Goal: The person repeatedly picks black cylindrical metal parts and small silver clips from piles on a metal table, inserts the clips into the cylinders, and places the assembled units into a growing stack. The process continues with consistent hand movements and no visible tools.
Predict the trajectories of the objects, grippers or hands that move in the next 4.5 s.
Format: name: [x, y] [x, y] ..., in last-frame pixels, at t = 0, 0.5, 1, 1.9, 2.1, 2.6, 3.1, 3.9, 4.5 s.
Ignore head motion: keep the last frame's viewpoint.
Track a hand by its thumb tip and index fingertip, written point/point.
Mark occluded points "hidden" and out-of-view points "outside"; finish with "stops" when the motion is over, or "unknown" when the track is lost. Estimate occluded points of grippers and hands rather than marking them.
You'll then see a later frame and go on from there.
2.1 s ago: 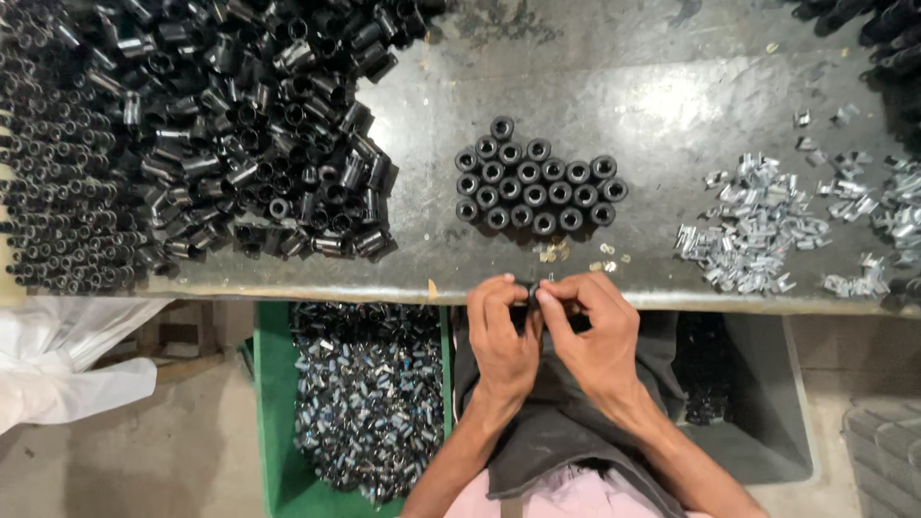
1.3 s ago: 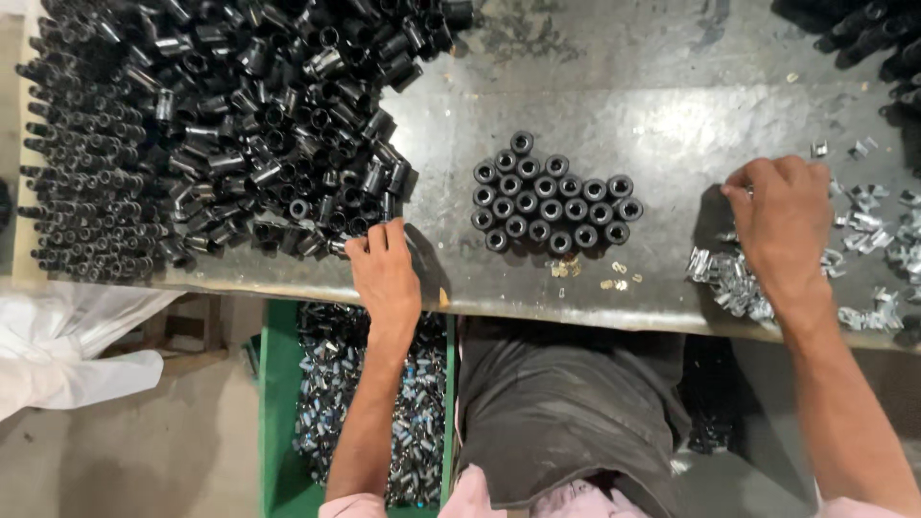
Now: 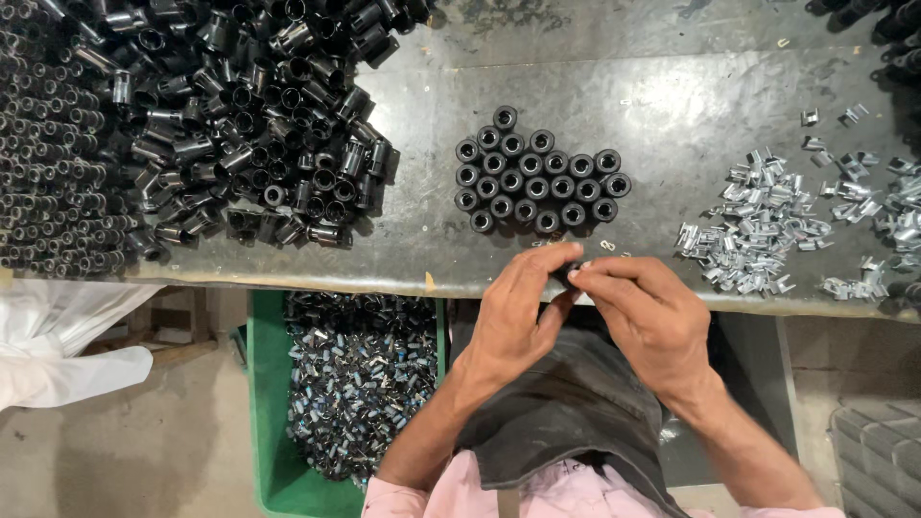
black cylindrical socket: [567, 270] [589, 239] [571, 143] stops
black cylindrical socket: hidden [377, 158] [360, 150] [550, 244] [553, 257] [446, 127] [466, 127] stops
black cylindrical socket: hidden hidden hidden hidden hidden hidden outside [578, 230] [467, 95]
small silver clip: hidden hidden hidden hidden hidden hidden [708, 189] [592, 229] hidden
left hand: [563, 294]/[569, 252] [543, 277]/[524, 223] [378, 147]/[378, 144] [541, 263]/[551, 217] [534, 274]/[564, 233] [438, 145]/[443, 106] outside [567, 242]/[574, 203] [473, 111]/[474, 77]
right hand: [592, 288]/[582, 272] [582, 263]/[595, 229] [704, 159]/[708, 150] [583, 256]/[573, 236] [581, 271]/[564, 251] [700, 194]/[728, 192] [716, 199]/[723, 188] [598, 236]/[601, 217] [704, 202]/[705, 179]

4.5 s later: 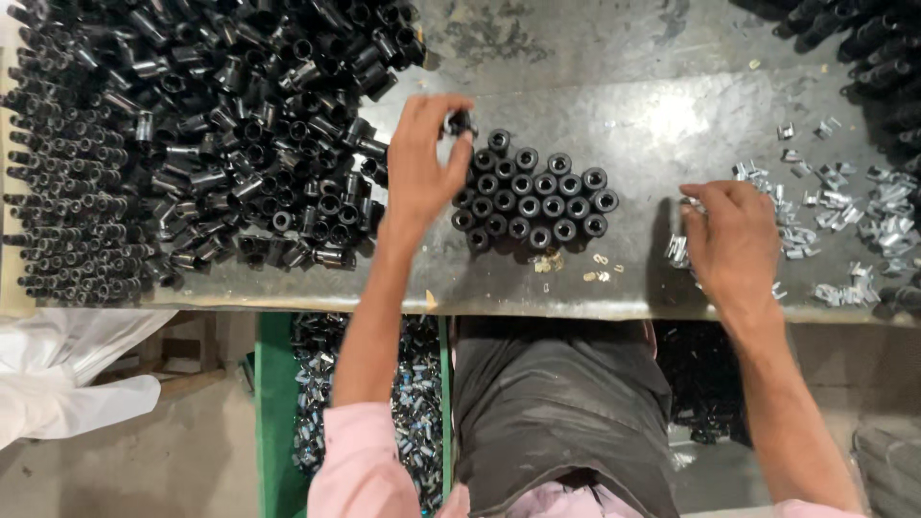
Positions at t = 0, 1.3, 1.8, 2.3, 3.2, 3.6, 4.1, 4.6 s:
black cylindrical socket: [458, 124] [476, 138] stops
black cylindrical socket: hidden [545, 213] [518, 240] [545, 139] [541, 146] stops
black cylindrical socket: hidden hidden hidden [360, 165] [529, 240] [552, 240] [551, 268] [583, 162]
small silver clip: [688, 200] [557, 211] hidden hidden hidden hidden hidden hidden
small silver clip: hidden hidden hidden hidden [691, 198] [571, 234] hidden hidden
left hand: [464, 138]/[464, 107] [538, 221]/[536, 193] [536, 236]/[518, 224] [388, 178]/[377, 155] [535, 252]/[523, 217] [542, 258]/[544, 218] [549, 283]/[553, 233] [372, 151]/[378, 127]
right hand: [689, 215]/[688, 193] [568, 219]/[569, 202] [540, 261]/[539, 229] [547, 140]/[546, 118] [691, 204]/[701, 191] [586, 249]/[581, 227] [562, 280]/[564, 249] [684, 129]/[694, 112]

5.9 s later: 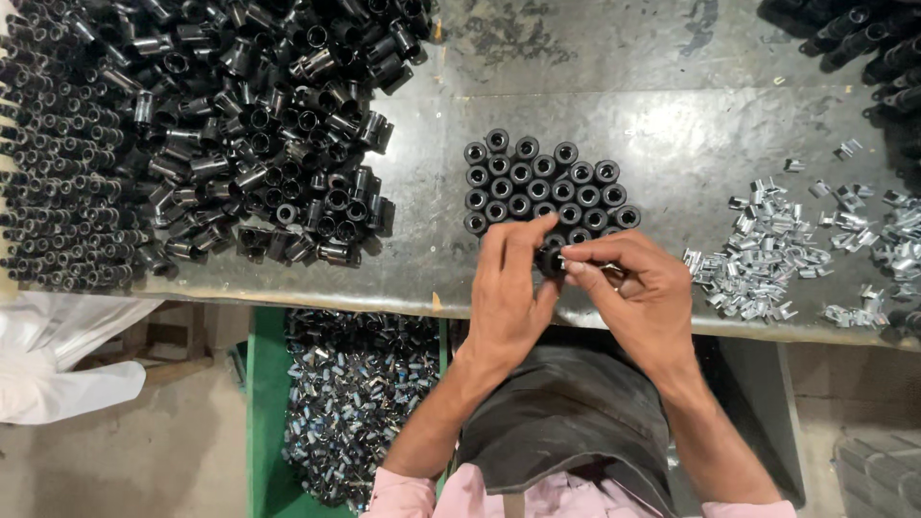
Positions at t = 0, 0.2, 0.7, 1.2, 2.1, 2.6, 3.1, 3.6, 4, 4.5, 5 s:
black cylindrical socket: [553, 262] [559, 265] [562, 280] [565, 278] [487, 131] stops
black cylindrical socket: hidden hidden hidden hidden hidden [433, 29] [564, 210] [549, 264] [439, 129] [462, 146] [462, 146]
black cylindrical socket: hidden hidden hidden hidden hidden hidden hidden hidden hidden [404, 13] [414, 39]
small silver clip: hidden hidden hidden hidden [736, 204] [731, 209] [577, 203] hidden hidden hidden hidden
left hand: [547, 275]/[548, 227] [550, 272]/[555, 238] [568, 287]/[556, 261] [577, 285]/[560, 257] [472, 102]/[462, 109] [429, 49]/[423, 22] [559, 229]/[566, 186] [561, 254]/[551, 232] [453, 130]/[446, 113] [410, 44]/[421, 25] [423, 59]/[417, 25]
right hand: [578, 265]/[574, 248] [578, 265]/[578, 246] [564, 293]/[567, 266] [576, 292]/[574, 266] [731, 210]/[742, 202] [727, 205]/[732, 190] [591, 217]/[591, 201] [557, 290]/[567, 249] [784, 164]/[811, 140] [734, 180]/[751, 177] [737, 190]/[737, 181]

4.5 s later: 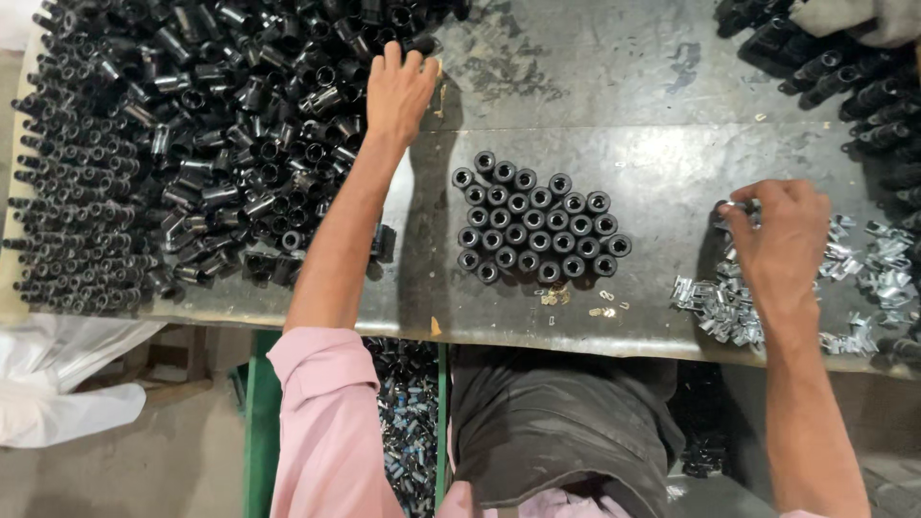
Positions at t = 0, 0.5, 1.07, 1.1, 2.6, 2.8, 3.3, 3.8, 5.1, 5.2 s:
black cylindrical socket: [410, 55] [418, 78] [550, 243] [552, 248] [466, 159] stops
black cylindrical socket: hidden hidden hidden hidden hidden [382, 75] [467, 152] [572, 254] [544, 163] [545, 162]
small silver clip: [725, 206] [719, 222] [562, 237] [561, 242] hidden hidden hidden hidden hidden hidden
small silver clip: hidden hidden hidden hidden [726, 221] [717, 218] [704, 217] [589, 252] hidden hidden
left hand: [415, 82]/[426, 65] [427, 97]/[422, 67] [539, 256]/[548, 221] [541, 260]/[551, 227] [454, 131]/[456, 127] [387, 110]/[401, 87] [469, 182]/[466, 137] [560, 264]/[555, 227] [391, 152]/[396, 126] [390, 143]/[394, 124]
right hand: [725, 210]/[741, 207] [726, 221]/[726, 213] [570, 248]/[570, 236] [569, 249]/[569, 237] [731, 225]/[744, 216] [711, 229]/[722, 219] [697, 225]/[703, 203] [598, 263]/[597, 241] [560, 163]/[559, 146] [616, 184]/[619, 165]

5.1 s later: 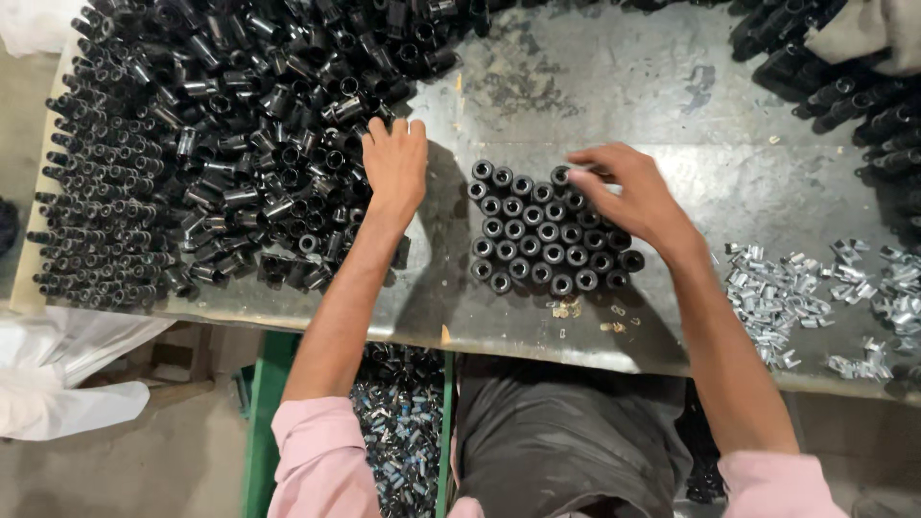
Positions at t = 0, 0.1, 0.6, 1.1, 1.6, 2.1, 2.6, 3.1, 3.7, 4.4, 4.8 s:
black cylindrical socket: [393, 129] [392, 133] [542, 250] [573, 284] [576, 302] [601, 196] stops
black cylindrical socket: hidden hidden [430, 183] [430, 183] [430, 183] [416, 173] [553, 271] [582, 276] [571, 294] [575, 183] [575, 175]
small silver clip: hidden hidden [664, 264] [584, 273] hidden hidden hidden hidden hidden hidden hidden
small silver clip: hidden hidden hidden hidden hidden hidden hidden [712, 229] [598, 298] hidden hidden
left hand: [408, 161]/[413, 136] [407, 152]/[412, 133] [541, 274]/[540, 236] [558, 294]/[587, 255] [580, 313]/[586, 269] [429, 185]/[436, 158] [542, 267]/[550, 252] [575, 290]/[571, 254] [565, 301]/[569, 271] [494, 260]/[471, 229] [401, 243]/[402, 231]
right hand: [575, 177]/[575, 160] [630, 199]/[633, 181] [668, 257]/[678, 239] [598, 290]/[592, 274] [598, 315]/[597, 290] [668, 198]/[671, 177] [724, 247]/[732, 233] [716, 229]/[711, 218] [611, 299]/[606, 282] [571, 205]/[579, 175] [649, 187]/[658, 180]

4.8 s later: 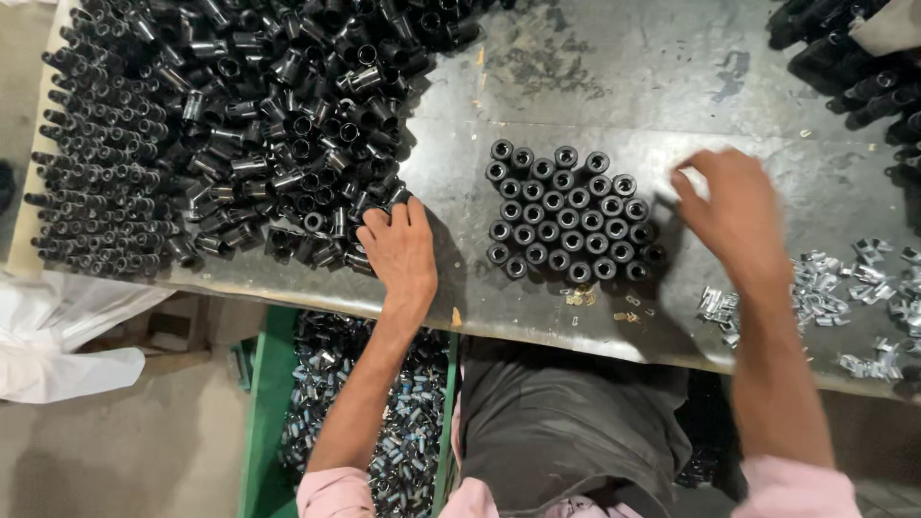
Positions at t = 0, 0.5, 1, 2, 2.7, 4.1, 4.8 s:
black cylindrical socket: [389, 219] [390, 217] [565, 281] [584, 269] [551, 148] stops
black cylindrical socket: hidden hidden hidden hidden [395, 167] [526, 150] [524, 147]
small silver clip: hidden [726, 255] [585, 290] hidden hidden hidden hidden
left hand: [411, 224]/[413, 211] [410, 230]/[412, 209] [557, 295]/[560, 262] [591, 272]/[573, 247] [419, 182]/[415, 167] [534, 163]/[533, 136] [431, 191]/[417, 171]
right hand: [672, 178]/[682, 171] [728, 259]/[738, 245] [600, 294]/[601, 277] [601, 315]/[616, 275] [728, 272]/[729, 262] [688, 281]/[705, 262] [732, 277]/[743, 257]

